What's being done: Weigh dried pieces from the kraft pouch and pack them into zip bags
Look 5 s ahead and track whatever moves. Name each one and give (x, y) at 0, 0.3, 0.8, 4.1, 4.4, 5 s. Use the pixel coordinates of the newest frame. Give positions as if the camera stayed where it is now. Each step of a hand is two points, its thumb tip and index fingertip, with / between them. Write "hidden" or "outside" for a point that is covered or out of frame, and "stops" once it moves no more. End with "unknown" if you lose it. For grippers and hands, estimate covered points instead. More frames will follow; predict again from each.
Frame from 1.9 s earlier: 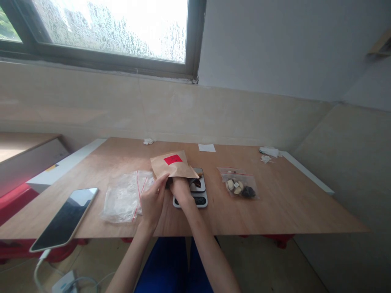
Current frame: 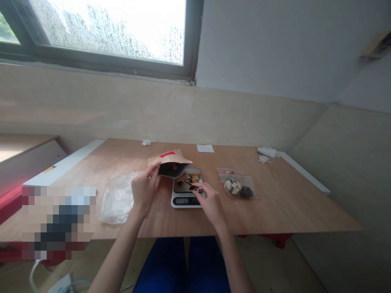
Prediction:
kraft pouch with red label: (169, 164) (170, 164) (170, 165) (172, 165) (173, 164) (165, 149)
left hand: (157, 168)/(159, 163) (158, 169)/(160, 164) (159, 170)/(160, 165) (169, 176)/(170, 172) (168, 173)/(169, 170) (144, 141)/(141, 137)
right hand: (194, 191)/(191, 185) (190, 189)/(185, 186) (196, 186)/(190, 180) (172, 174)/(168, 165) (176, 175)/(168, 173) (204, 187)/(204, 186)

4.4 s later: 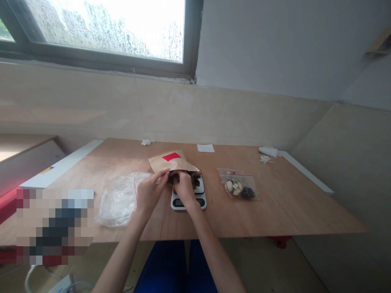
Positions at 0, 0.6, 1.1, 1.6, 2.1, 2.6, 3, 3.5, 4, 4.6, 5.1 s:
kraft pouch with red label: (172, 165) (164, 150) (162, 143) stops
clear zip bag with red seal: hidden hidden hidden hidden (138, 196) (141, 189) (158, 188) (154, 199) (169, 191) (163, 201) (160, 198)
stack of empty clear zip bags: (120, 200) (120, 200) (120, 200) (120, 200) (120, 200) (127, 196) (134, 195) (127, 196) stops
left hand: (167, 174)/(169, 171) (143, 142)/(140, 137) (158, 172)/(152, 164) (145, 197)/(143, 191) (144, 194)/(142, 192) (150, 194)/(149, 197) (170, 195)/(167, 198) (152, 195)/(150, 196) (165, 198)/(168, 201) (154, 197)/(154, 210) (154, 187)/(152, 198)
right hand: (175, 176)/(168, 174) (204, 188)/(205, 187) (204, 186)/(204, 183) (223, 196)/(219, 196) (216, 197)/(210, 198) (201, 198)/(194, 197) (172, 197)/(168, 193) (167, 189)/(165, 192) (175, 192)/(171, 193) (179, 196)/(175, 194) (201, 192)/(197, 184)

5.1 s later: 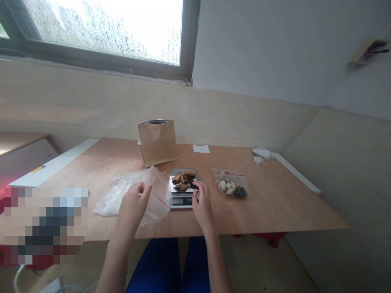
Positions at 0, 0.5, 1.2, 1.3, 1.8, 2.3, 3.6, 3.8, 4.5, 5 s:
clear zip bag with red seal: (154, 196) (156, 191) (162, 185) (160, 187) (158, 186) (160, 188) (160, 191) (161, 191) (162, 195) (163, 196)
bunch of brown dried pieces: (184, 181) (184, 181) (184, 181) (184, 181) (184, 181) (180, 175) (182, 178) (173, 175) (165, 193) (164, 191)
left hand: (149, 185)/(146, 196) (154, 179)/(152, 188) (162, 181)/(165, 183) (158, 181)/(161, 183) (156, 183)/(152, 191) (157, 184)/(154, 191) (154, 189)/(152, 194) (156, 188)/(156, 192) (158, 191)/(159, 193) (159, 191)/(160, 192)
right hand: (195, 191)/(191, 183) (198, 192)/(191, 188) (177, 178)/(174, 177) (184, 177)/(178, 177) (183, 192)/(174, 188) (178, 179)/(182, 170) (179, 176)/(176, 172) (175, 172)/(173, 168) (165, 173)/(166, 175) (159, 191)/(156, 173)

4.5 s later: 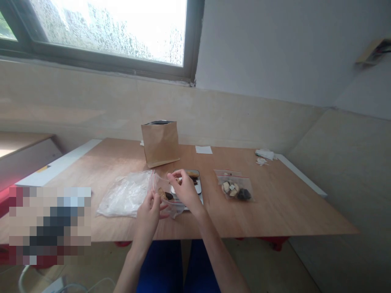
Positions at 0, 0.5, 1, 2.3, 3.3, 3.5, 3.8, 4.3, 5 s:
clear zip bag with red seal: (166, 196) (166, 197) (167, 195) (167, 198) (169, 190) (174, 191) (185, 202) (184, 210) (187, 211)
bunch of brown dried pieces: (169, 195) (168, 192) (166, 196) hidden (168, 188) (173, 188) (185, 205) (182, 214) (187, 217)
left hand: (162, 192)/(162, 194) (163, 192)/(163, 194) (158, 192)/(156, 200) (173, 197)/(173, 192) (157, 197)/(157, 206) (162, 199)/(168, 205) (165, 196)/(162, 191) (172, 201)/(174, 200) (166, 201)/(167, 202)
right hand: (169, 174)/(170, 176) (163, 192)/(160, 175) (190, 181)/(187, 170) (175, 190)/(168, 191) (175, 201)/(183, 178) (187, 193)/(182, 185) (202, 193)/(195, 197) (191, 201)/(189, 193) (208, 195)/(204, 197)

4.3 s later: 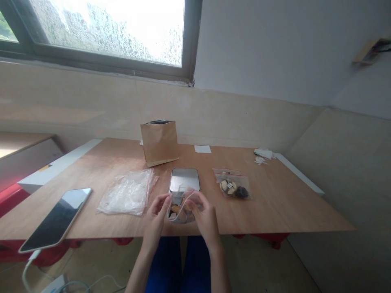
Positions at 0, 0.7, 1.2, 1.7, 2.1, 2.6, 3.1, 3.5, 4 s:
bunch of brown dried pieces: (180, 211) (185, 214) stops
left hand: (170, 198)/(172, 197) (164, 199)/(166, 200) (166, 194)/(165, 196) (162, 196)/(162, 197) (167, 197)/(168, 198) (166, 199)/(166, 200) (169, 200)/(171, 202) stops
right hand: (189, 198)/(187, 191) (205, 192)/(202, 195) (209, 194)/(202, 197) (206, 196)/(201, 200) (200, 198)/(197, 198) (201, 200)/(199, 199) (199, 200)/(197, 199) stops

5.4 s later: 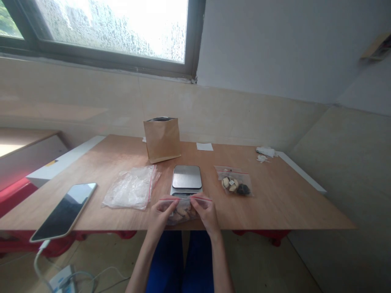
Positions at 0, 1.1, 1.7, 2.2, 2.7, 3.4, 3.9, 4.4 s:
clear zip bag with red seal: (185, 210) (184, 210) (184, 209) (184, 208) (183, 207) (186, 210) (217, 202) (236, 198)
bunch of brown dried pieces: (184, 214) (184, 213) (183, 212) (184, 211) (183, 210) (185, 214) (216, 207) (235, 202)
left hand: (178, 201)/(179, 200) (181, 201)/(182, 202) (180, 199)/(180, 199) (182, 201)/(183, 201) (178, 197)/(181, 200) (165, 191)/(179, 199) (156, 189)/(173, 195) (146, 134)/(143, 123)
right hand: (191, 198)/(190, 199) (190, 199)/(188, 200) (188, 197)/(186, 200) (186, 198)/(185, 203) (188, 197)/(186, 205) (210, 191)/(198, 200) (244, 188)/(230, 198) (244, 192)/(251, 189)

